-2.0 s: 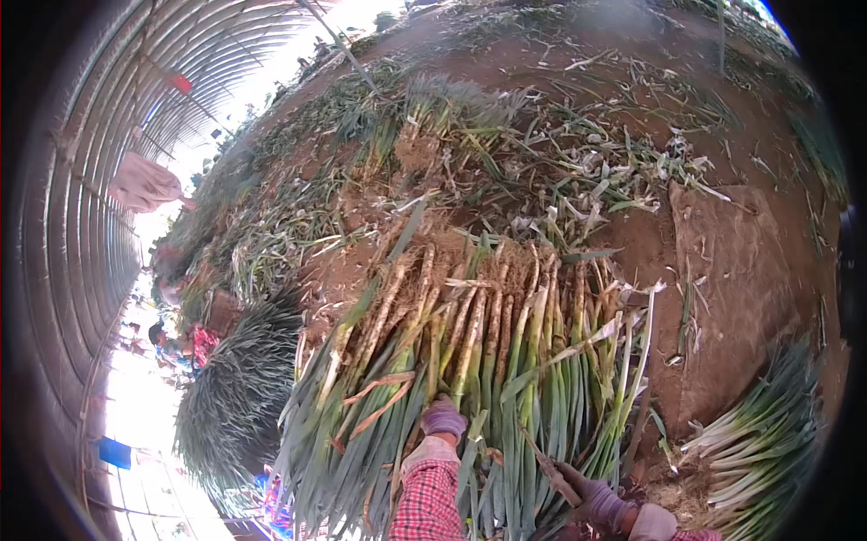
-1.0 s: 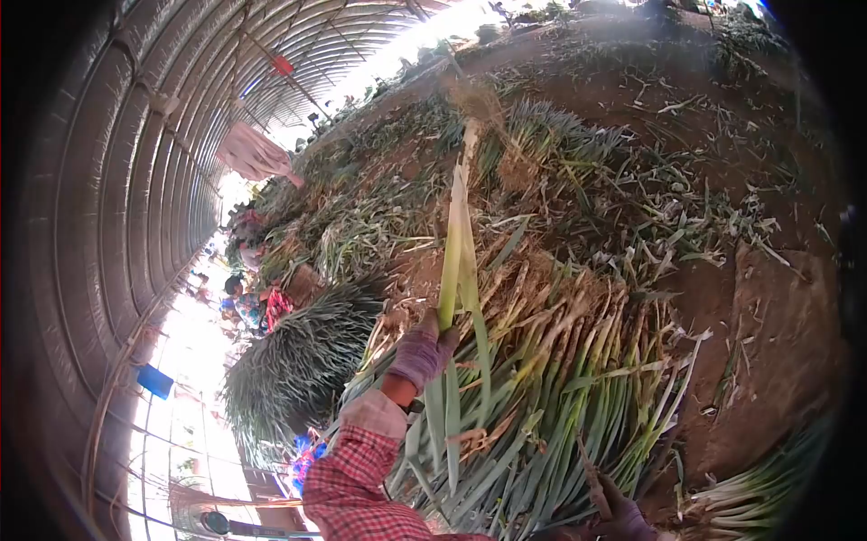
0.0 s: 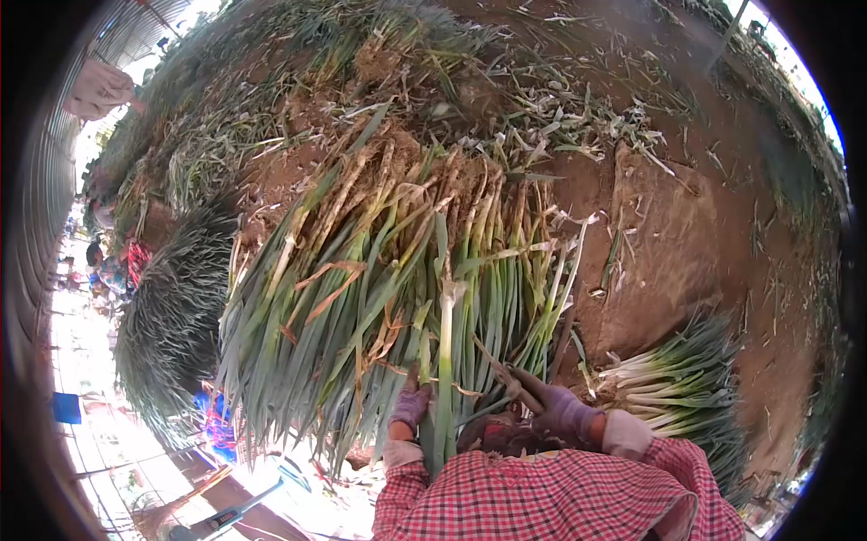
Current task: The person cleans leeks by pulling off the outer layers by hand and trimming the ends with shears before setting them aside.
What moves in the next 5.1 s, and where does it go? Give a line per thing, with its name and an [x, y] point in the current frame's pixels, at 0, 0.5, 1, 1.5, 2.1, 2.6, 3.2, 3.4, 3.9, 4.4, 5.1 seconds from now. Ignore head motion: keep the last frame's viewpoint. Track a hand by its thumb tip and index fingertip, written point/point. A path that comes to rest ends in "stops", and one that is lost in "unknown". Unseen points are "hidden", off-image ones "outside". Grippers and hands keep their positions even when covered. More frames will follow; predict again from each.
metal shears: [509, 381] [489, 345] [489, 376] [486, 344] [509, 329] [552, 361] [552, 322] [498, 346] [502, 363] [526, 371] [516, 396]
leek with a straight stalk: [446, 372] [448, 362] [443, 377] [448, 386] [466, 377] [506, 307] [516, 315] stops
slender curved leek: hidden hidden hidden hidden hidden hidden [400, 271] [405, 261] [461, 327] [460, 331] [476, 320]
left hand: [428, 385]/[417, 365] [460, 375]/[446, 354] [448, 415]/[447, 395] [458, 422]/[456, 403] [476, 423]/[452, 384] [501, 345]/[498, 321] [401, 293]/[389, 285] [403, 291]/[388, 271] [441, 351]/[446, 332] [443, 331]/[453, 323] [479, 350]/[459, 324]
right hand: [525, 423]/[517, 368] [498, 378]/[495, 327] [504, 402]/[494, 352] [500, 378]/[492, 327] [505, 342]/[513, 319] [550, 366]/[556, 344] [542, 363]/[559, 303] [515, 395]/[512, 334] [505, 412]/[514, 354] [519, 405]/[533, 357] [517, 431]/[522, 382]

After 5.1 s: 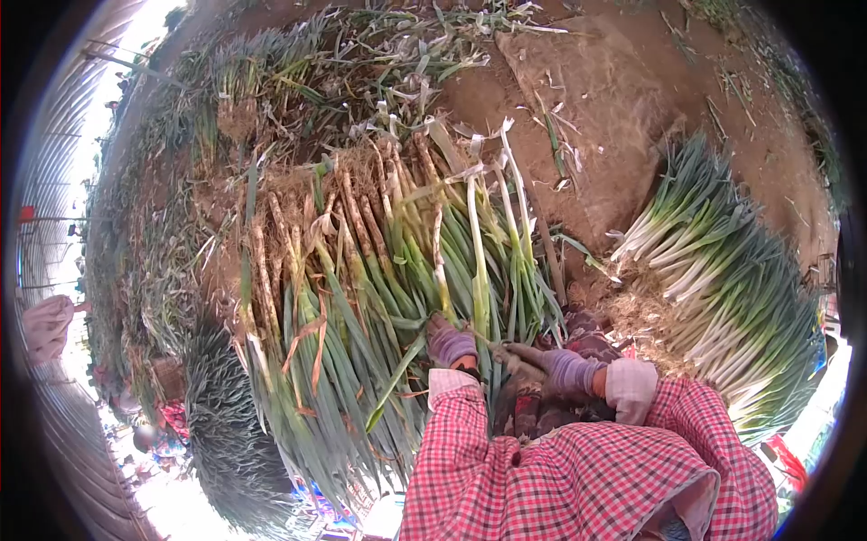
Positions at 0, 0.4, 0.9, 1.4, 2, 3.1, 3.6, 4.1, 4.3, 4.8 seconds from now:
metal shears: [515, 362] [510, 354] [485, 379] [443, 328] [441, 316] [551, 288] [571, 279] [464, 321] [472, 294] [474, 319]
slender curved leek: [446, 300] [437, 329] [425, 372] [428, 378] [438, 393] [464, 307] [490, 271] [484, 247] stops
left hand: [465, 326]/[432, 314] [436, 350]/[439, 339] [431, 392]/[418, 369] [435, 408]/[422, 387] [445, 418]/[439, 395] [466, 349]/[455, 321] [497, 310]/[490, 289] [398, 325]/[391, 321] [376, 292]/[363, 284] [386, 297]/[367, 299]
right hand: [533, 396]/[514, 344] [534, 389]/[517, 340] [532, 416]/[494, 365] [450, 341]/[446, 318] [449, 326]/[442, 301] [560, 310]/[546, 262] [589, 322]/[567, 259] [519, 342]/[460, 306] [497, 333]/[460, 277] [509, 359]/[475, 304]

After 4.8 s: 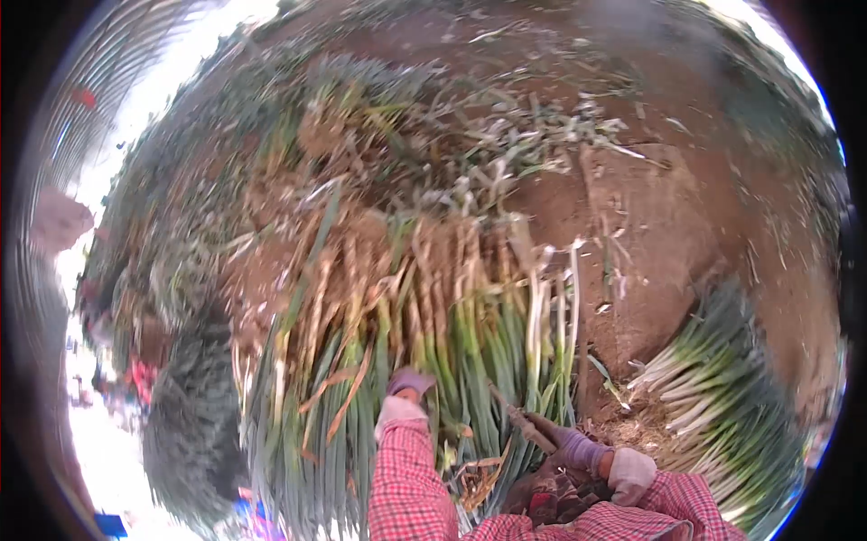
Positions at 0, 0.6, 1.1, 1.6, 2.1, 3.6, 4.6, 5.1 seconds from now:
metal shears: [524, 425] [553, 453] [577, 488] [531, 473] [492, 408] [530, 493] [522, 486] [526, 463]
small bunch of leeks: [417, 358] [436, 424] [499, 452] [481, 452] [479, 453] [466, 445] [460, 442] [474, 434]
left hand: [435, 378]/[411, 373] [483, 448]/[467, 426] [488, 481]/[492, 457] [490, 474]/[478, 451] [470, 466]/[470, 453] [467, 466]/[456, 456] [452, 458]/[444, 445] [465, 447]/[477, 444]
right hand: [545, 465]/[529, 412] [561, 498]/[555, 437] [587, 512]/[577, 468] [556, 507]/[539, 461] [495, 418]/[496, 394] [561, 511]/[527, 477] [548, 509]/[521, 471] [540, 491]/[527, 447]

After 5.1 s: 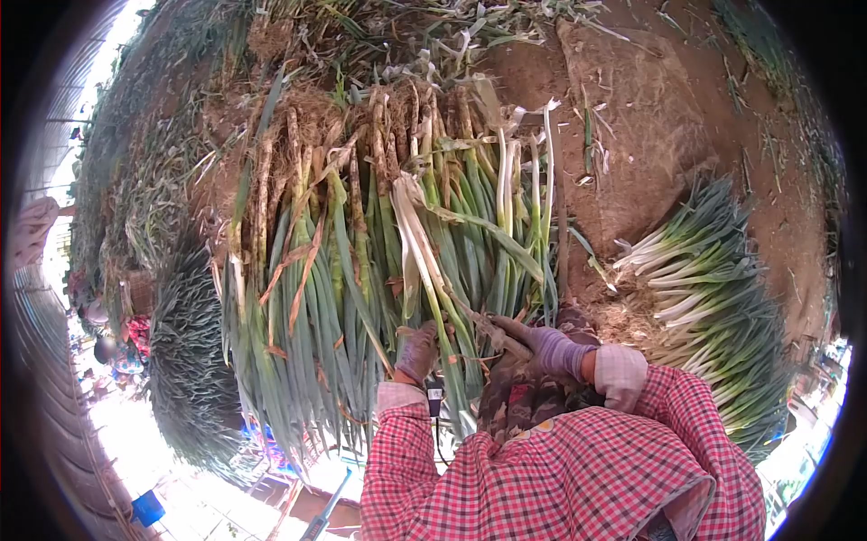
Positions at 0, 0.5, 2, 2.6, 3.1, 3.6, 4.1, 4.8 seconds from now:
metal shears: [497, 337] [494, 358] [496, 392] [510, 409] [484, 356] [441, 286] [439, 287] [489, 262]
small bunch of leeks: [439, 304] [430, 312] [414, 342] [426, 344] [426, 336] [421, 331] [427, 327] [441, 348]
left hand: [431, 321]/[445, 317] [435, 343]/[417, 327] [425, 373]/[439, 362] [441, 362]/[428, 353] [442, 364]/[434, 347] [437, 363]/[431, 336] [441, 371]/[423, 334] [446, 384]/[428, 343]
right hand: [515, 372]/[498, 317] [522, 395]/[497, 338] [549, 437]/[504, 376] [560, 443]/[510, 385] [520, 393]/[491, 336] [450, 300]/[445, 273] [442, 305]/[434, 280] [487, 278]/[485, 257]

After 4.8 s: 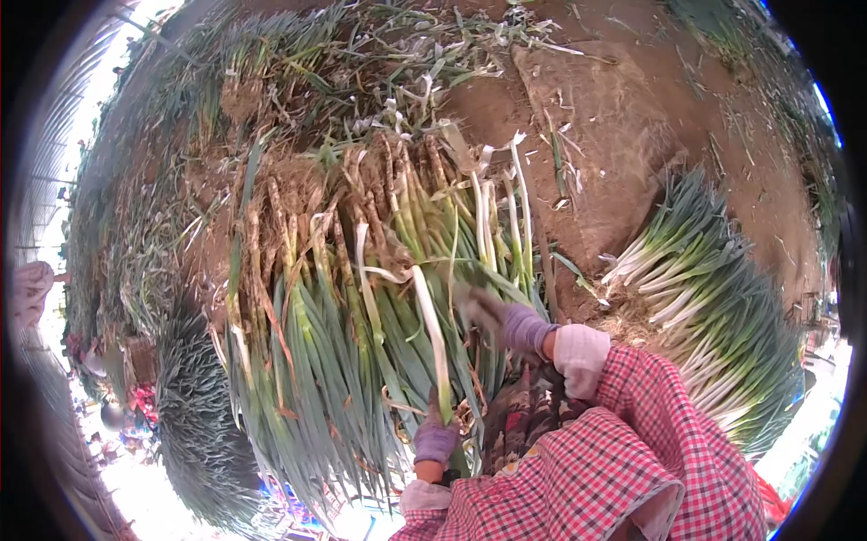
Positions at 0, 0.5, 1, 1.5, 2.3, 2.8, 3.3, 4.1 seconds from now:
metal shears: [475, 308] [548, 313] [586, 284] [546, 231] [507, 287] [537, 326] [551, 316] [520, 326]
small bunch of leeks: [444, 392] [415, 306] [505, 250] [507, 240] stops
thick leek: hidden hidden hidden hidden [416, 279] [451, 288] [469, 303] [478, 314]
left hand: [454, 424]/[431, 390] [417, 364]/[392, 323] [500, 291]/[486, 265] [491, 350]/[488, 342] [428, 296]/[403, 295] [465, 307]/[469, 297] [502, 345]/[471, 353] [509, 373]/[465, 342]
right hand: [476, 325]/[472, 305] [556, 337]/[553, 288] [595, 322]/[587, 269] [555, 280]/[538, 229] [555, 312]/[514, 275] [588, 351]/[547, 305] [584, 354]/[551, 308] [559, 353]/[529, 309]

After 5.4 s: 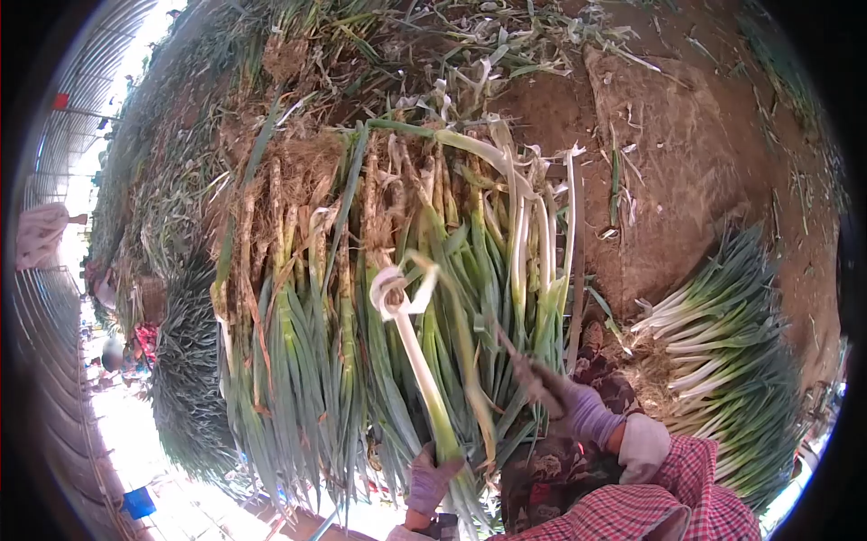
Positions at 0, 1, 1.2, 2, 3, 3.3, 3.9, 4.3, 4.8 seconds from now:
metal shears: [526, 375] [520, 386] [564, 339] [515, 373] [478, 348] [490, 406] [503, 401] [522, 474] [528, 466]
thick leek: [438, 413] [496, 421] [498, 410] [511, 308] stops
leek with bright green neck: [428, 318] [428, 318] [428, 318] [428, 284] [444, 378] [439, 379] [438, 392] [443, 387] [444, 380]
left hand: [463, 464]/[444, 433] [503, 469]/[502, 443] [505, 457]/[491, 420] [439, 315]/[418, 301] [481, 445]/[438, 412] [473, 443]/[432, 410] [468, 444]/[428, 413] [468, 439]/[418, 398] [473, 434]/[424, 390]
right hand: [544, 437]/[527, 382] [541, 401]/[530, 365] [563, 379]/[562, 324] [545, 416]/[524, 356] [505, 386]/[491, 341] [521, 440]/[501, 394] [529, 448]/[512, 394] [566, 502]/[530, 453] [571, 497]/[535, 449]

